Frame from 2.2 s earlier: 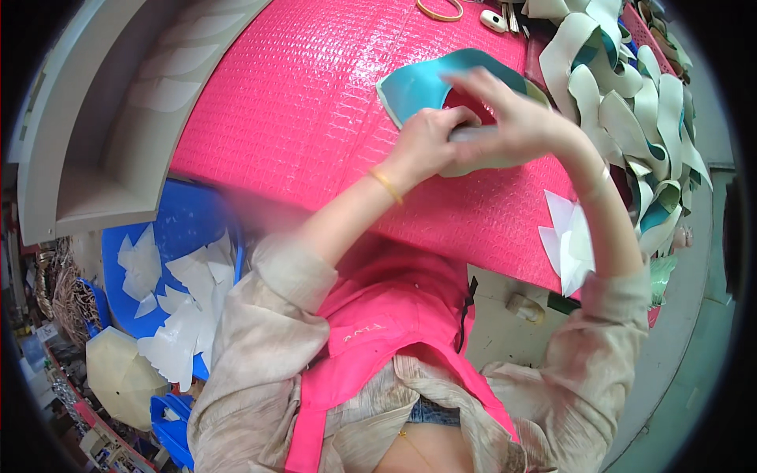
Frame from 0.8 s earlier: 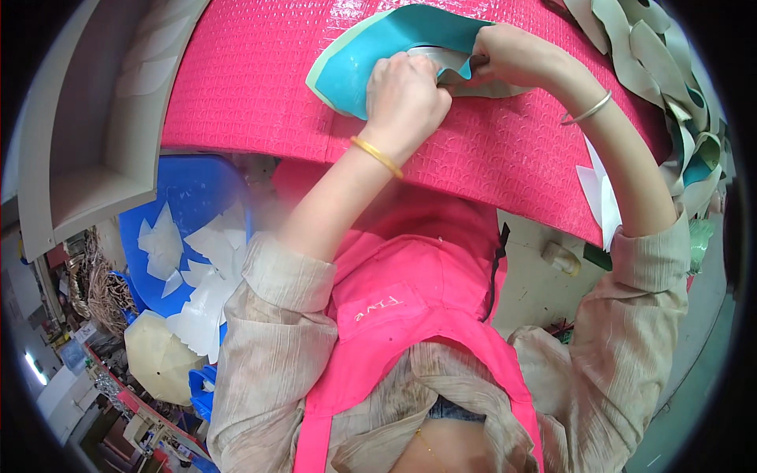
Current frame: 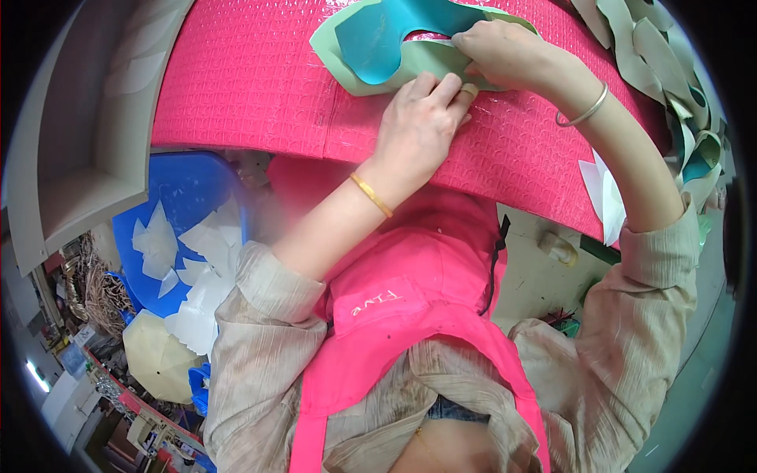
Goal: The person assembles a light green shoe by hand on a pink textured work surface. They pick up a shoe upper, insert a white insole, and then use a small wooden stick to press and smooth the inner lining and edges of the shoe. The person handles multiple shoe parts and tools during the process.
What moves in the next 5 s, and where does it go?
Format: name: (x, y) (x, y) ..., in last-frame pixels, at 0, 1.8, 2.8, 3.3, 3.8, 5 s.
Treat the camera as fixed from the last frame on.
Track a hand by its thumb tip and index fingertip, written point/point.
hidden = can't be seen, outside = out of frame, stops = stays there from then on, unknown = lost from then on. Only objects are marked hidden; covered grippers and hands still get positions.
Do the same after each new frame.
light green shoe upper with teal lining: (420, 45) (506, 46) (509, 40) (491, 38) (479, 34) (480, 31)
left hand: (461, 120)/(467, 89) (520, 108)/(520, 87) (457, 129)/(453, 123) (454, 124)/(461, 114) (480, 125)/(493, 102) (472, 130)/(483, 96)
right hand: (477, 67)/(476, 52) (538, 78)/(548, 66) (525, 108)/(514, 82) (496, 84)/(490, 70) (498, 88)/(492, 67) (493, 79)/(473, 49)

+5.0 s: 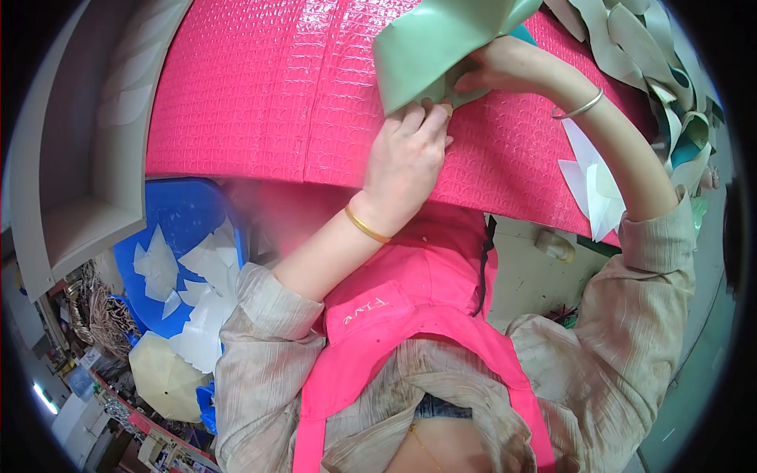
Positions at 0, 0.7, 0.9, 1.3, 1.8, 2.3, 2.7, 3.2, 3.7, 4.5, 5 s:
light green shoe upper with teal lining: (447, 43) (453, 44) (452, 41) (464, 42) (477, 41) (480, 52) (480, 13) (506, 71) (485, 85) (495, 88) (496, 73)
left hand: (446, 142)/(453, 108) (466, 136)/(468, 102) (477, 129)/(479, 96) (482, 118)/(479, 90) (493, 116)/(497, 88) (420, 131)/(432, 85) (413, 123)/(411, 110) (448, 172)/(450, 149) (469, 188)/(477, 158) (503, 175)/(515, 144) (514, 184)/(525, 153)
right hand: (464, 89)/(442, 61) (482, 82)/(454, 54) (485, 76)/(455, 54) (459, 56)/(447, 45) (486, 66)/(467, 34) (475, 125)/(462, 84) (438, 115)/(419, 79) (523, 170)/(508, 146) (562, 185)/(559, 167) (554, 198)/(553, 189) (556, 194)/(557, 189)

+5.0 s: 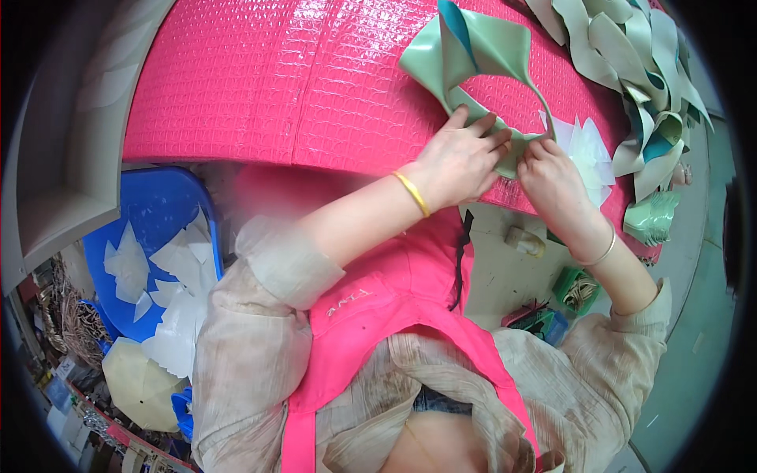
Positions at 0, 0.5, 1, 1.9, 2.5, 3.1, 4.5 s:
light green shoe upper with teal lining: (479, 71) (437, 81) (445, 56) (429, 83) (408, 97) (393, 83) (393, 83)
left hand: (494, 174)/(504, 144) (465, 167)/(461, 136) (419, 14)/(391, 15) (360, 101)/(354, 90) (345, 94)/(271, 34) (267, 133)/(313, 69) (266, 124)/(329, 111)
right hand: (533, 183)/(535, 178) (468, 70)/(465, 26) (467, 105)/(460, 90) (480, 79)/(464, 77) (435, 88)/(432, 83) (330, 100)/(312, 69) (367, 158)/(360, 153)

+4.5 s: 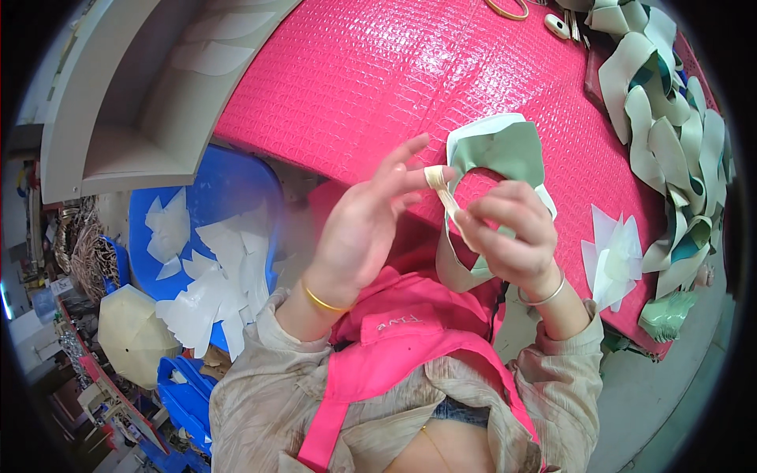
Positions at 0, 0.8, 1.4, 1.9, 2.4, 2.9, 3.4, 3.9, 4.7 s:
light green shoe upper with teal lining: (494, 163) (494, 163) (494, 163) (494, 163) (494, 163) (494, 163) (494, 163) (447, 189) (455, 230)
left hand: (396, 167)/(445, 173) (391, 176)/(438, 164) (439, 218)/(460, 199) (442, 219)/(460, 218) (430, 202)/(459, 189) (440, 211)/(446, 203) (483, 225)/(486, 207) (451, 246)/(451, 229) (443, 214)/(451, 186)
right hand: (463, 219)/(463, 217) (472, 221)/(481, 218) (470, 188)/(483, 181) (483, 211)/(486, 185) (458, 210)/(450, 228) (517, 194)/(500, 183) (522, 161)/(520, 100) (462, 170)/(458, 153) (458, 163)/(453, 144)

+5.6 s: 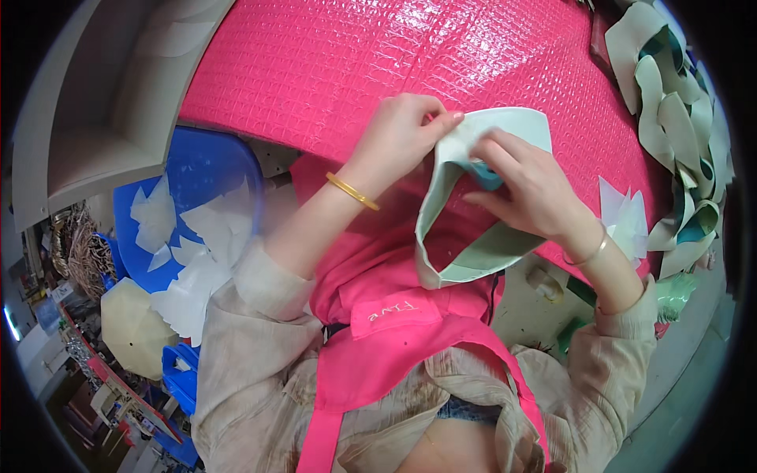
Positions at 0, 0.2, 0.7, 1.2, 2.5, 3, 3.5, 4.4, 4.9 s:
light green shoe upper with teal lining: (473, 171) (459, 177) (452, 168) (468, 153) (524, 170) (504, 211) (513, 235) (559, 230) (547, 176)
left hand: (459, 116)/(443, 127) (453, 131)/(446, 131) (449, 258)/(455, 231) (444, 201)/(451, 174) (470, 290)/(478, 279) (477, 213)/(492, 183) (511, 198)/(522, 176) (583, 148)/(578, 151) (572, 204)/(572, 191)
right hand: (487, 183)/(483, 167) (482, 186)/(480, 176) (459, 146)/(447, 137) (460, 140)/(454, 118) (516, 159)/(514, 135) (515, 156)/(518, 134) (527, 144)/(533, 127) (570, 204)/(572, 197) (558, 235)/(561, 208)

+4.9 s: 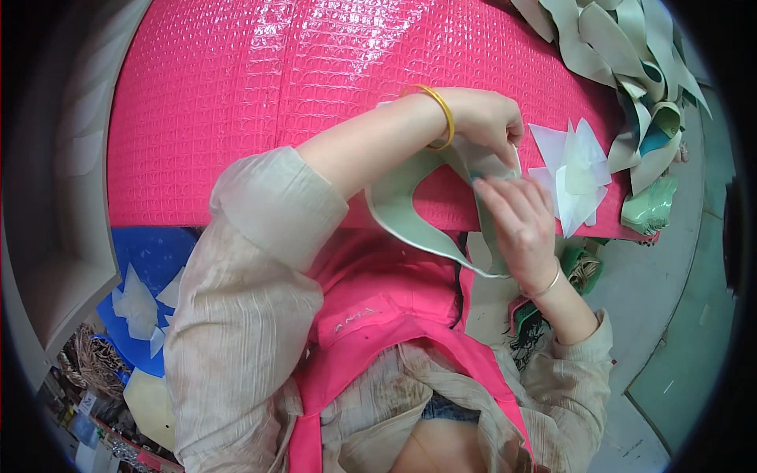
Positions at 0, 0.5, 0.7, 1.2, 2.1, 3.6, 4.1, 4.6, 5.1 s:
light green shoe upper with teal lining: (455, 160) (437, 171) (441, 141) (468, 158) (478, 164) (476, 192) (477, 211) (412, 149) (466, 181)
left hand: (505, 167)/(502, 150) (511, 141)/(502, 124) (456, 197)/(453, 176) (429, 199)/(431, 160) (443, 185)/(449, 156) (450, 198)/(474, 175) (453, 201)/(473, 185) (453, 204)/(475, 181) (440, 195)/(452, 161)
right hand: (496, 208)/(489, 181) (471, 209)/(476, 178) (457, 166)/(461, 144) (454, 128)/(466, 117) (475, 146)/(483, 114) (497, 234)/(470, 201) (421, 127)/(431, 119) (410, 113)/(421, 107) (482, 184)/(472, 161)

